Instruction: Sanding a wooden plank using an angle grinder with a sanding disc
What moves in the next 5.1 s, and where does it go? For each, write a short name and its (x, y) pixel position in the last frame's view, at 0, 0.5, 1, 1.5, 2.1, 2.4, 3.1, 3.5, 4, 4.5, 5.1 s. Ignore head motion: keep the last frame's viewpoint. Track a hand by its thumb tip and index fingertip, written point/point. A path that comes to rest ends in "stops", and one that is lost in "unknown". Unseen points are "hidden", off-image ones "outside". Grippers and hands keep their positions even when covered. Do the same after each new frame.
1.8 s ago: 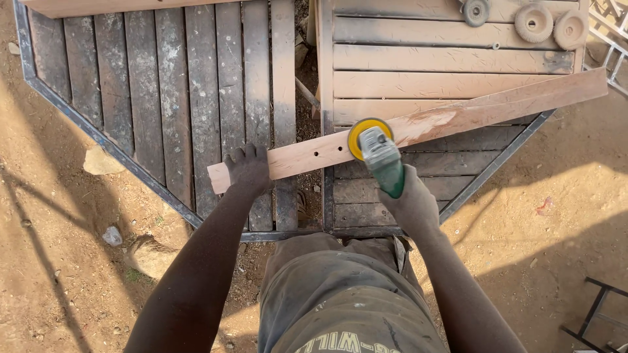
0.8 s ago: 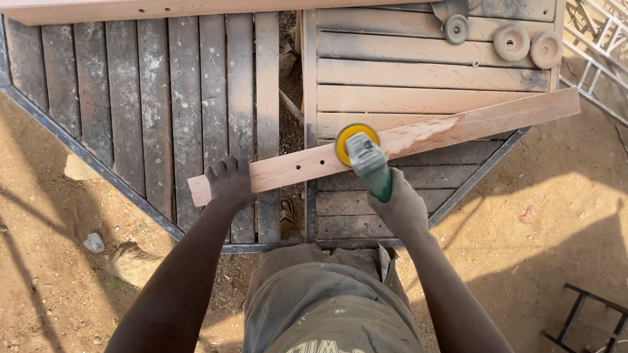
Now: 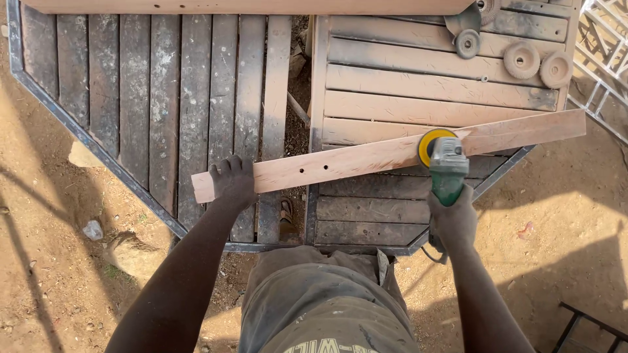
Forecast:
green angle grinder with yellow sanding disc: (446, 179) (427, 189) (405, 193) (455, 200) (351, 194) (445, 191) (349, 189) (460, 182) (356, 178) (471, 163) (422, 168)
wooden plank with two holes: (392, 154) (391, 155) (389, 155) (387, 156) (385, 154) (392, 156) (342, 163) (299, 163) (291, 162) (294, 161) (297, 161)
left hand: (259, 197)/(245, 168) (256, 197)/(244, 168) (255, 196)/(243, 168) (253, 194)/(243, 168) (256, 194)/(245, 166) (259, 198)/(246, 170) (197, 206)/(192, 173) (153, 198)/(153, 186) (265, 180)/(264, 150) stops
right hand: (427, 194)/(455, 189) (410, 212)/(437, 199) (391, 218)/(418, 203) (435, 215)/(463, 208) (356, 222)/(373, 194) (428, 212)/(457, 204) (352, 224)/(368, 192) (439, 191)/(471, 191) (358, 209)/(378, 181) (452, 170)/(482, 173) (409, 194)/(435, 182)

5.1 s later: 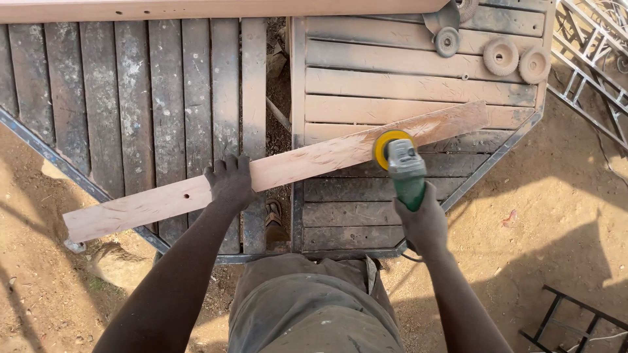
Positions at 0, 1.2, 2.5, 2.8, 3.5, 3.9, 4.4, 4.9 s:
green angle grinder with yellow sanding disc: (406, 175) (446, 177) (383, 148) (394, 147) (311, 167) (398, 169) (301, 203) (402, 198)
wooden plank with two holes: (281, 170) (285, 169) (299, 164) (295, 166) (285, 168) (281, 171) (282, 172) (287, 168)
left hand: (251, 190)/(245, 163) (253, 192)/(245, 165) (252, 191)/(246, 165) (253, 192)/(246, 166) (258, 196)/(245, 163) (239, 202)/(228, 174) (241, 208)/(223, 163) (193, 219)/(186, 181)
right hand: (394, 201)/(420, 187) (430, 186)/(453, 187) (381, 179)/(402, 158) (394, 175)/(415, 152) (316, 200)/(335, 172) (381, 190)/(411, 179) (305, 238)/(325, 207) (383, 216)/(413, 208)

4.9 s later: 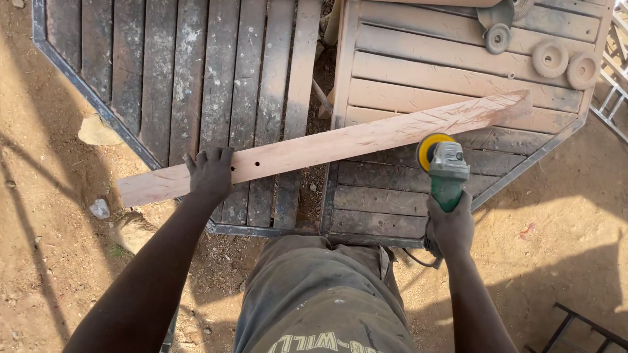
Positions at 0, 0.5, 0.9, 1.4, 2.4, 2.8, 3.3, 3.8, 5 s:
green angle grinder with yellow sanding disc: (446, 181) (366, 174) (477, 163) (421, 151) (431, 156) (520, 155) (434, 144) (506, 145) (473, 139)
wooden plank with two holes: (328, 146) (286, 148) (263, 141) (285, 134) (306, 129) (303, 132) stops
left hand: (233, 187)/(231, 149) (243, 172)/(248, 135) (243, 163)/(225, 122) (326, 96)/(313, 103) (331, 96)/(322, 105) stops
right hand: (426, 197)/(455, 193) (366, 204)/(389, 180) (456, 172)/(482, 176) (415, 178)/(439, 164) (434, 185)/(451, 165) (501, 167)/(524, 170) (436, 173)/(454, 157) (487, 161)/(510, 160) (462, 164)/(484, 156)

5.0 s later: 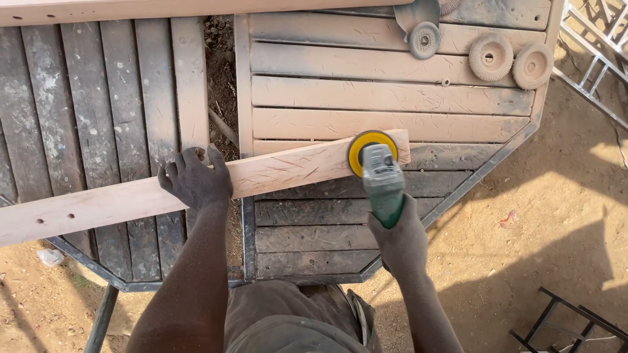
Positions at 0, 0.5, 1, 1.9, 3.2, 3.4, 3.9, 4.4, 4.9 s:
green angle grinder with yellow sanding disc: (383, 182) (381, 200) (443, 209) (440, 203) (371, 180) (438, 185) (312, 206) (373, 201) (205, 234)
wooden plank with two holes: (177, 191) (181, 192) (178, 192) (174, 194) (177, 192) (170, 194) (174, 193) (142, 201) (177, 189)
left hand: (210, 146)/(202, 155) (215, 146)/(204, 154) (212, 146)/(203, 155) (210, 148)/(202, 156) (207, 145)/(199, 153) (207, 145)/(200, 151) (201, 147)/(197, 152) (193, 158)/(190, 155) (94, 229)/(78, 190)
right hand: (369, 216)/(398, 199) (364, 230)/(396, 214) (420, 223)/(448, 223) (417, 218)/(444, 219) (359, 211)/(390, 192) (416, 201)/(447, 200) (313, 242)/(337, 210) (349, 221)/(384, 217) (204, 277)/(234, 241)

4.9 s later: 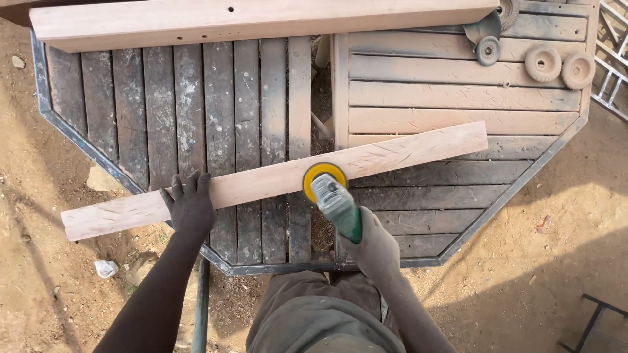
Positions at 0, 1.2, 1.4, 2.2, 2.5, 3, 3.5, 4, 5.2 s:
green angle grinder with yellow sanding disc: (336, 203) (503, 178) (482, 166) (564, 152) (434, 151) (535, 149) (367, 187) (522, 162) (365, 206)
wooden plank with two holes: (281, 178) (285, 178) (331, 167) (390, 158) (375, 160) (389, 156) (452, 139) (450, 141) (424, 152)
left hand: (213, 212)/(206, 176) (216, 209)/(213, 179) (261, 200)/(262, 170) (256, 180)/(209, 159) (207, 188)/(193, 201) (216, 189)/(199, 196) (239, 179)/(259, 185) (232, 177)/(257, 185) (205, 197)/(253, 186)
right hand: (339, 238)/(360, 209) (482, 192)/(508, 190) (463, 186)/(487, 182) (545, 159)/(565, 167) (433, 183)/(450, 172) (517, 162)/(543, 166) (380, 223)/(392, 188) (497, 175)/(527, 178) (349, 230)/(379, 217)

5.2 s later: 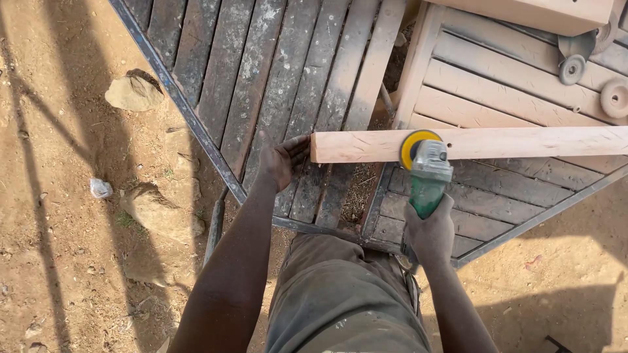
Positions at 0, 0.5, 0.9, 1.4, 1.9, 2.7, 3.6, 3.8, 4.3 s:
green angle grinder with yellow sanding disc: (428, 183) (402, 186) (377, 177) (442, 194) (358, 171) (347, 145) (418, 166) (390, 165) (519, 183)
right hand: (406, 202)/(438, 198) (386, 214)/(418, 200) (367, 209)/(395, 190) (421, 217)/(456, 208) (361, 208)/(383, 178) (350, 177)/(374, 153) (406, 197)/(432, 183) (398, 202)/(416, 175) (496, 198)/(524, 202)

